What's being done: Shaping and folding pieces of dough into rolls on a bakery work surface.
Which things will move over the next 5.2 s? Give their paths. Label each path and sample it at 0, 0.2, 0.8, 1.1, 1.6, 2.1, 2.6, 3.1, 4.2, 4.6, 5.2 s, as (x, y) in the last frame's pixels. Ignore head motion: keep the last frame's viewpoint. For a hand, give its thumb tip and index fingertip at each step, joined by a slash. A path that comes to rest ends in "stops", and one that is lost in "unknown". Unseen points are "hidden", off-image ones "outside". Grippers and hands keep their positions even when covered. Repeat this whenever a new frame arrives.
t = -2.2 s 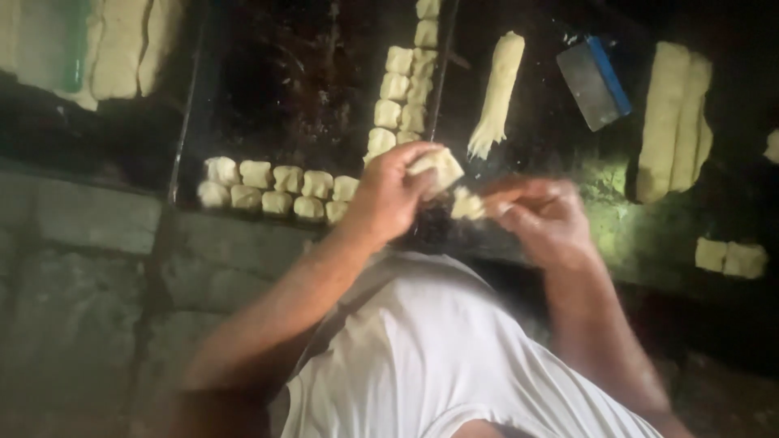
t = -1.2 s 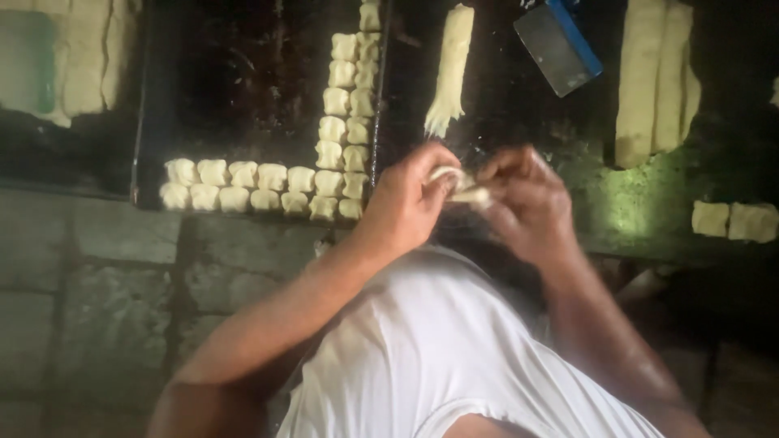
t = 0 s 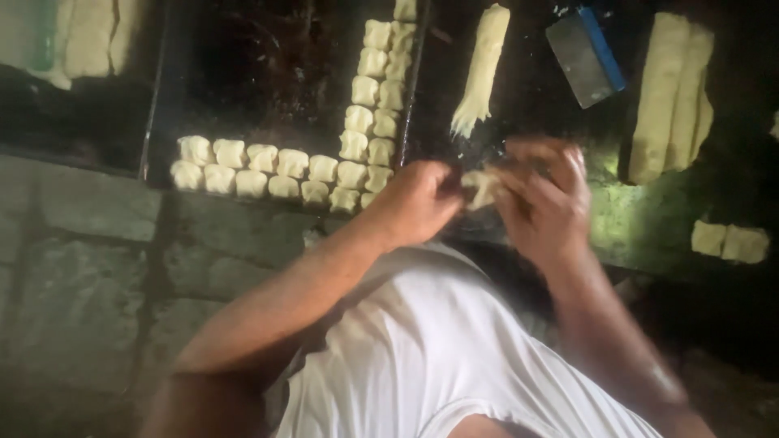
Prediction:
folded dough roll: (480, 189) (455, 188) (450, 145) outside (407, 21) (382, 3) stops
folded dough roll: (708, 238) (708, 238) (708, 238) (708, 238) (708, 238) (708, 238) (706, 238) (519, 226) (485, 102) (501, 100) (502, 163)
left hand: (472, 183)/(481, 172) (448, 184)/(440, 124) (331, 146)/(323, 109) (329, 115)/(317, 76) (401, 14)/(405, 7) (376, 1)/outside outside (493, 218)/(497, 186) (482, 110)/(474, 94) (502, 95)/(492, 93) (496, 169)/(506, 165)
right hand: (494, 181)/(503, 186) (471, 188)/(461, 162) (458, 154)/(466, 124) (424, 4)/outside (521, 178)/(514, 164) (615, 229)/(614, 222) (733, 240)/(736, 225) (520, 226)/(527, 207) (486, 160)/(482, 147) (486, 203)/(476, 195) (505, 172)/(521, 158)

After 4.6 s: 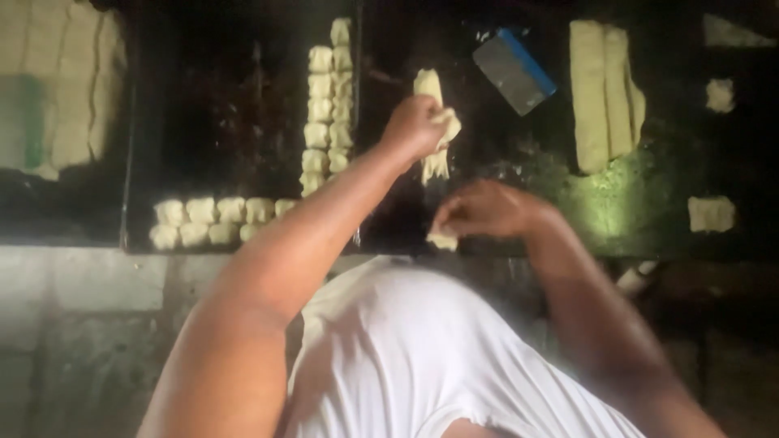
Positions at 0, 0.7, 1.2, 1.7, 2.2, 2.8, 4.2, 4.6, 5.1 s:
folded dough roll: (447, 125) (439, 187) (435, 196) (459, 198) (428, 194) (426, 212) (376, 207) (257, 23) (296, 52)
left hand: (449, 119)/(442, 119) (443, 192)/(453, 186) (436, 174)/(446, 180) (458, 213)/(445, 209) (424, 201)/(406, 206) (433, 215)/(436, 198) (260, 209)/(252, 179) (205, 236)/(195, 209) (179, 234)/(173, 213)
right hand: (449, 223)/(440, 216) (455, 192)/(464, 177) (440, 221)/(444, 197) (476, 199)/(473, 181) (509, 206)/(503, 168) (451, 207)/(457, 205) (419, 201)/(416, 189) (347, 13)/outside (364, 24)/(361, 28)

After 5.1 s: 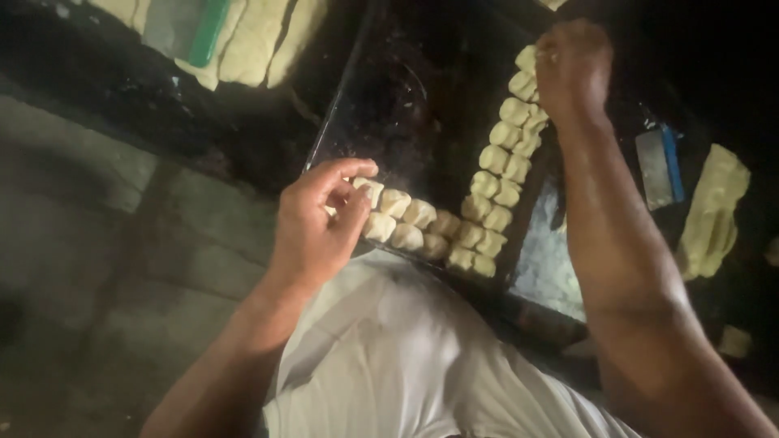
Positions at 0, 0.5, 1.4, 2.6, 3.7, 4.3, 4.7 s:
folded dough roll: (529, 58) (506, 46) stops
folded dough roll: (735, 342) (735, 342) (708, 332) (573, 278) (522, 223) (533, 234) (488, 247)
left hand: (370, 191)/(371, 167) (412, 193)/(417, 173) (551, 260)/(563, 246) (565, 283)/(562, 277) (529, 229)/(528, 210) (540, 242)/(541, 226) (488, 242)/(479, 195)
right hand: (553, 49)/(548, 52) (602, 132)/(601, 126) (722, 360)/(734, 351) (571, 271)/(567, 255) (541, 321)/(540, 318) (536, 271)/(549, 264) (505, 256)/(498, 228)

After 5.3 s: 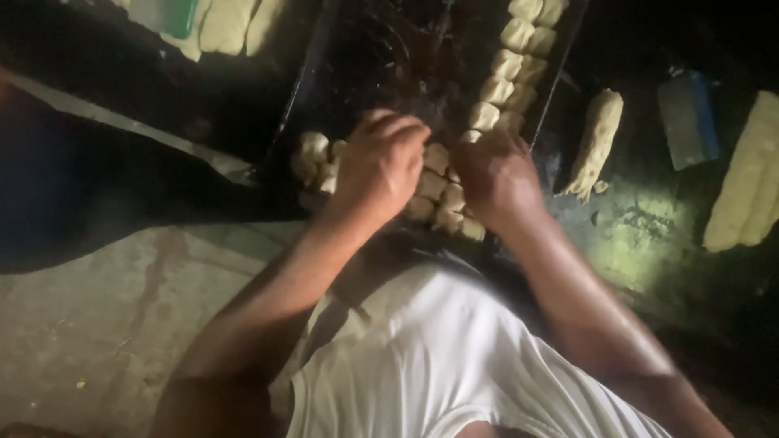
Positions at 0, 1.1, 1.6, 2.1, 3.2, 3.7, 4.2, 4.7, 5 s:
folded dough roll: (438, 156) hidden (371, 126) stops
long dough strip: (744, 170) (703, 192) (722, 174) (682, 269) (664, 271) (668, 275) (651, 264) (699, 305) (681, 286)
small dough scrap: outside outside outside outside (768, 312) outside outside stops
left hand: (417, 144)/(422, 126) (517, 184)/(524, 151) (622, 259)/(633, 213) (613, 251)/(615, 231) (560, 228)/(549, 220) (561, 225)/(553, 218) (565, 232)/(568, 212) (626, 268)/(616, 253) (615, 265)/(612, 247)
right hand: (463, 163)/(457, 149) (720, 116)/(722, 101) (757, 176)/outside (760, 294)/(764, 284) (768, 312)/outside outside (718, 294)/(737, 284) outside (750, 331)/(755, 323)

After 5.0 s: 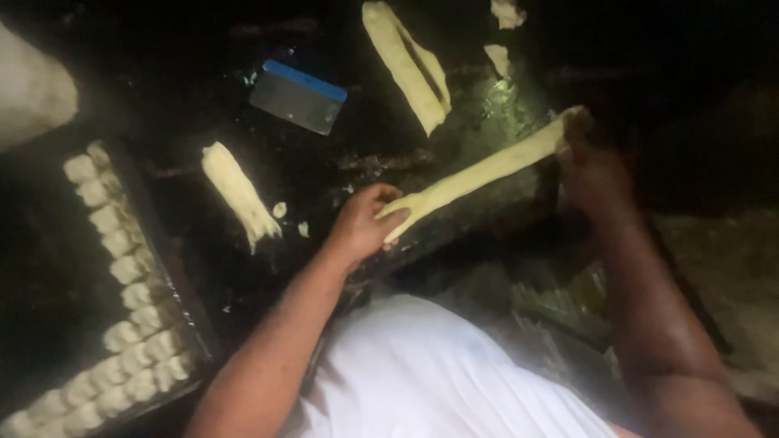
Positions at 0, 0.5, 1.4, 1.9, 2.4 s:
right hand: (581, 140)/(585, 126) (538, 175)/(539, 151) (489, 202)/(487, 171) (443, 216)/(441, 187) (407, 232)/(403, 201)

